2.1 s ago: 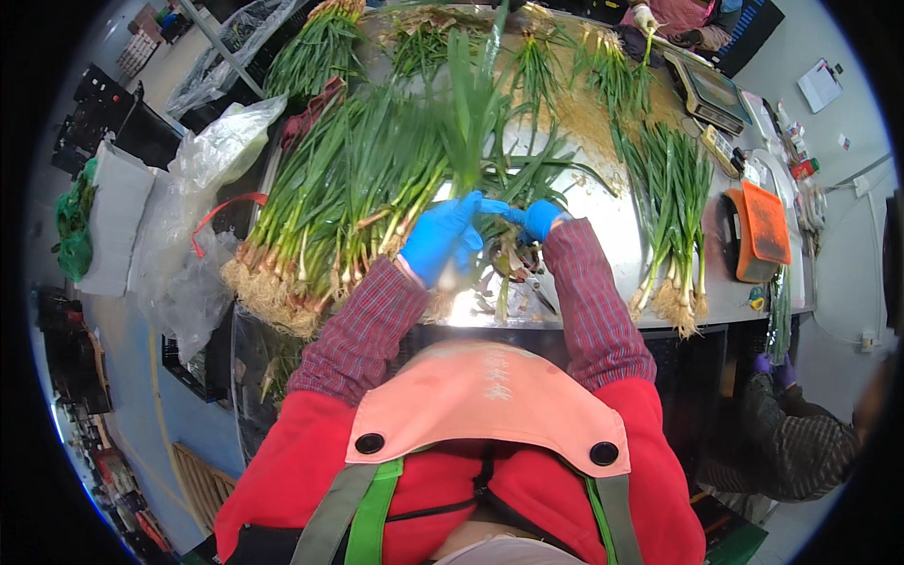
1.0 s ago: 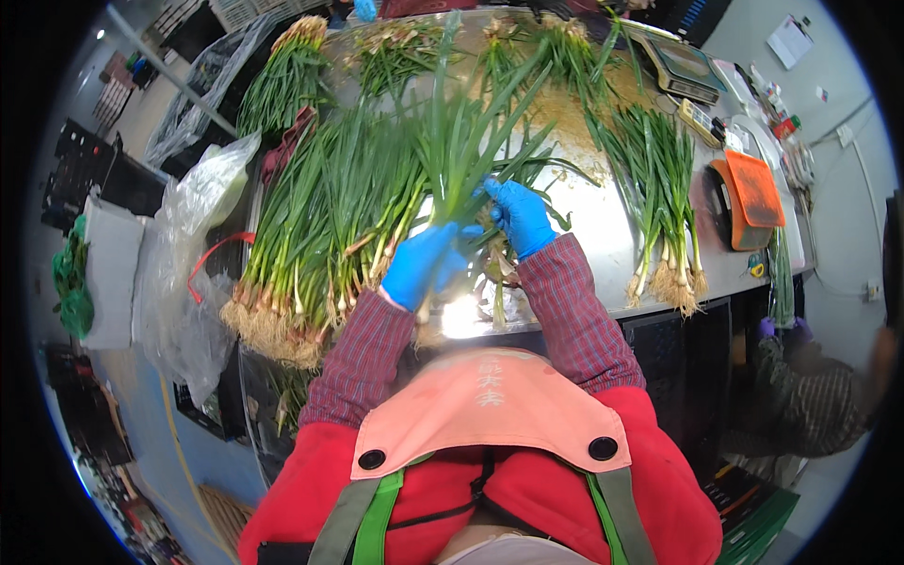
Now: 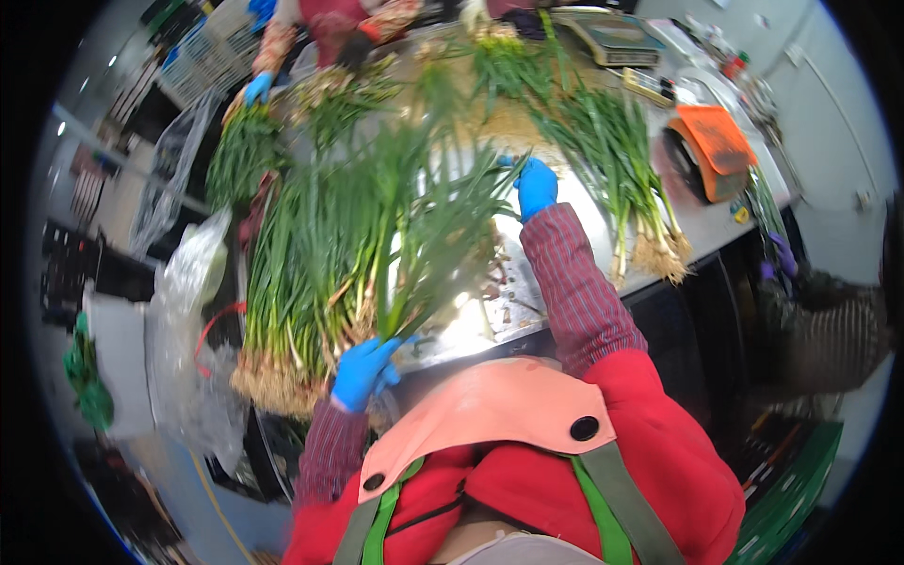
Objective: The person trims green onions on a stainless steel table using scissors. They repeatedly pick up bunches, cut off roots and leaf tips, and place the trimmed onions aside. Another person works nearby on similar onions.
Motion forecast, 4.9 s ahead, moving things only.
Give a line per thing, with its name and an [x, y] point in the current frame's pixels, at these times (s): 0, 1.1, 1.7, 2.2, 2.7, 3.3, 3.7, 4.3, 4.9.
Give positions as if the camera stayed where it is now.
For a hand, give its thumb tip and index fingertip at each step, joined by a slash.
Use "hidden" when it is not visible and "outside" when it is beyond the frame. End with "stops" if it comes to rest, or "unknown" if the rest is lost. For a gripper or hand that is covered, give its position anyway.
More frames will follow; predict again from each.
long leafy green onion: [405, 290] [531, 242] [628, 195] [622, 191] hidden hidden hidden hidden hidden
thick green onion with broad leaves: hidden hidden [413, 242] [413, 242] [402, 212] [438, 200] [457, 203] [462, 187] [445, 195]
left hand: [387, 340]/[398, 352] [233, 232]/[225, 215] [322, 283]/[339, 276] [342, 291]/[345, 282] [414, 255]/[401, 254] [418, 257]/[442, 262] [427, 268]/[436, 266] [431, 253]/[434, 238] [419, 259]/[432, 261]
right hand: [517, 159]/[508, 158] [604, 281]/[605, 276] [627, 277]/[629, 258] [647, 262]/[653, 268] [492, 275]/[502, 226] [428, 206]/[413, 214] [433, 215]/[427, 215] [441, 190]/[438, 191] [430, 219]/[428, 214]

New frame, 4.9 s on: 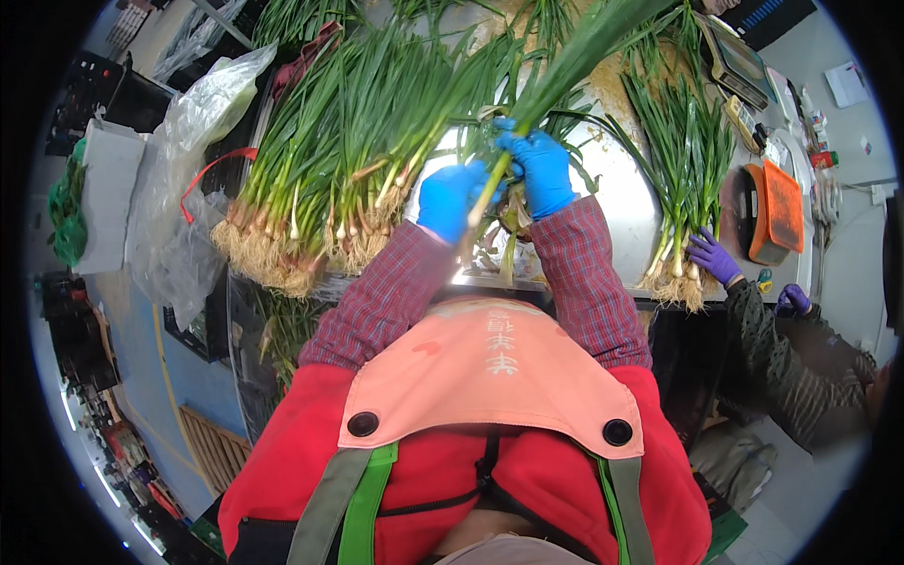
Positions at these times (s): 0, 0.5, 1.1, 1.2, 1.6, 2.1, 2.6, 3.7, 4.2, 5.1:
thick green onion with broad leaves: [530, 116] [551, 123] [538, 125] [534, 127] [572, 124] [593, 128] [533, 132] [506, 121] [505, 130] [463, 180]
left hand: [474, 169]/[485, 176] [443, 165]/[453, 162] [491, 223]/[489, 226] [489, 221]/[489, 227] [475, 227]/[469, 182] [467, 228]/[463, 230] [507, 205]/[504, 177] [488, 194]/[485, 168] [477, 219]/[471, 181] [421, 258]/[417, 224]
right hand: [507, 133]/[503, 126] [535, 114]/[535, 122] [520, 118]/[526, 119] [517, 120]/[523, 122] [551, 109]/[554, 106] [563, 115]/[566, 111] [506, 135]/[509, 123] [527, 132]/[528, 129] [474, 150]/[477, 149] [629, 82]/[624, 78]

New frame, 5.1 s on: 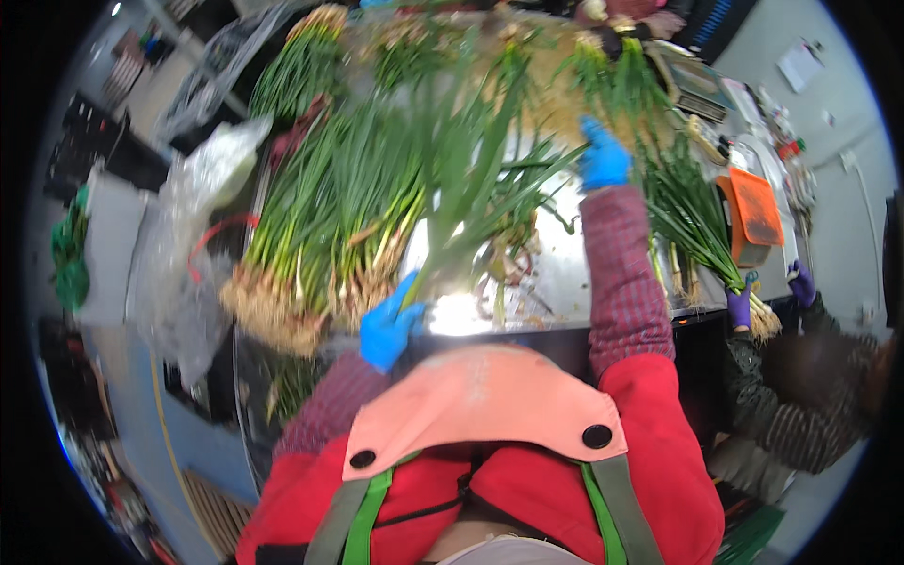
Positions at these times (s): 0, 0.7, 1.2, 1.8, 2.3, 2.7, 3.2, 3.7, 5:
thick green onion with broad leaves: [449, 233] [520, 183] [667, 204] [654, 222] stops
slender green onion: hidden hidden [402, 205] [407, 201] [474, 195] [509, 204] [570, 187] [504, 187] [445, 232]
left hand: [418, 310]/[412, 280] [461, 287]/[454, 277] [385, 245]/[372, 243] [403, 237]/[390, 222] [454, 240]/[464, 239] [446, 239]/[455, 252] [428, 250]/[420, 226] [488, 250]/[491, 238] [431, 280]/[440, 280]
right hand: [587, 126]/[583, 123] [498, 186]/[488, 175] [662, 225]/[676, 219] [489, 209]/[474, 208] [453, 213]/[449, 212] [496, 197]/[487, 196] [563, 176]/[555, 171] [491, 187]/[488, 189] [555, 175]/[547, 176]

